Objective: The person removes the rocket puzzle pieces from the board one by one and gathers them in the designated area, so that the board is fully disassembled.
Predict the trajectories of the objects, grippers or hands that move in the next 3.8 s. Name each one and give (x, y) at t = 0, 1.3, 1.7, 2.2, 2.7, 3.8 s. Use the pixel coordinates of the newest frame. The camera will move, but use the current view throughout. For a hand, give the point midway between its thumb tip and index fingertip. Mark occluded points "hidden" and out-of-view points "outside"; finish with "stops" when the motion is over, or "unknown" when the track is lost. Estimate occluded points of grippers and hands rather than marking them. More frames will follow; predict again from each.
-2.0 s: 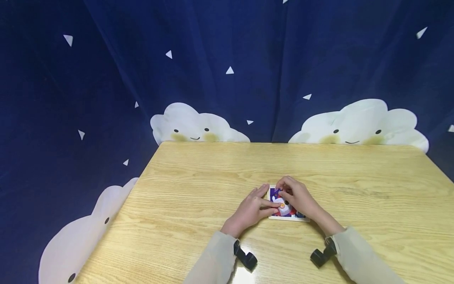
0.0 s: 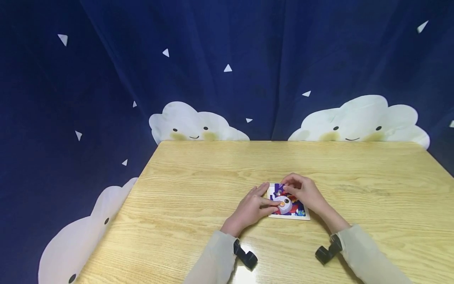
purple corner puzzle piece: (279, 189) (308, 189) (317, 189) (319, 190) (322, 190) (323, 189)
right hand: (284, 185) (313, 186) (322, 187) (324, 187) (328, 186) (327, 185)

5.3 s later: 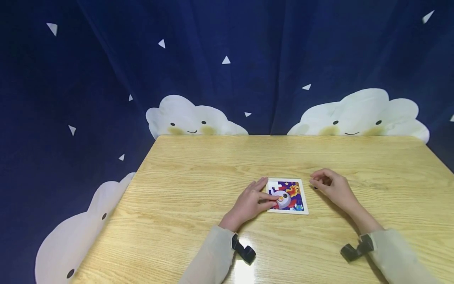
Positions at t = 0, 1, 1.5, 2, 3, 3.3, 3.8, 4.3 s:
purple and red puzzle piece: (283, 185) (283, 185) (283, 185) (282, 184) (284, 184) (284, 184) (286, 183) (294, 183)
right hand: (313, 179) (288, 186) (285, 186) (285, 185) (286, 183) (287, 182) (289, 181) (299, 180)

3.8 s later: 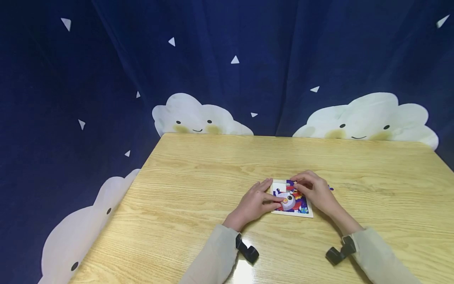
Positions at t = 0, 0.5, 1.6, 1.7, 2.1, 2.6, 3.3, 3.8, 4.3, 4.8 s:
purple and red puzzle piece: (291, 185) (299, 185) (328, 186) (330, 187) (340, 188) (342, 188) stops
right hand: (294, 182) (304, 182) (332, 183) (334, 183) (344, 184) (347, 184) (347, 185) (347, 184) (348, 184) (334, 184)

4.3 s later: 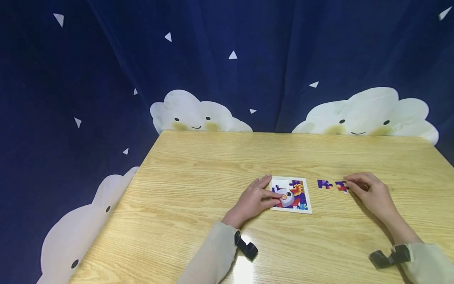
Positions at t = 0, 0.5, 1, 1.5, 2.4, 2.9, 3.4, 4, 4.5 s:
right hand: (347, 180) (333, 180) (308, 184) (300, 185) stops

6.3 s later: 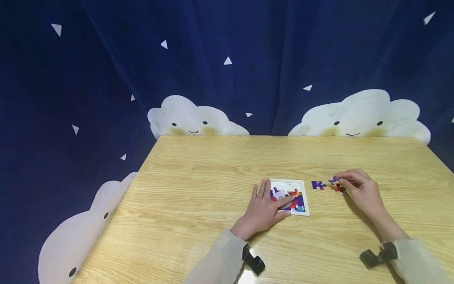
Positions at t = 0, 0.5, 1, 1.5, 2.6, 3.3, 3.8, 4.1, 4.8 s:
purple puzzle piece with orange flame: (335, 181) (349, 183) (356, 183) stops
right hand: (339, 177) (355, 178) (362, 179) (362, 179) (359, 181) (359, 181) (337, 181) (314, 184) (282, 189)

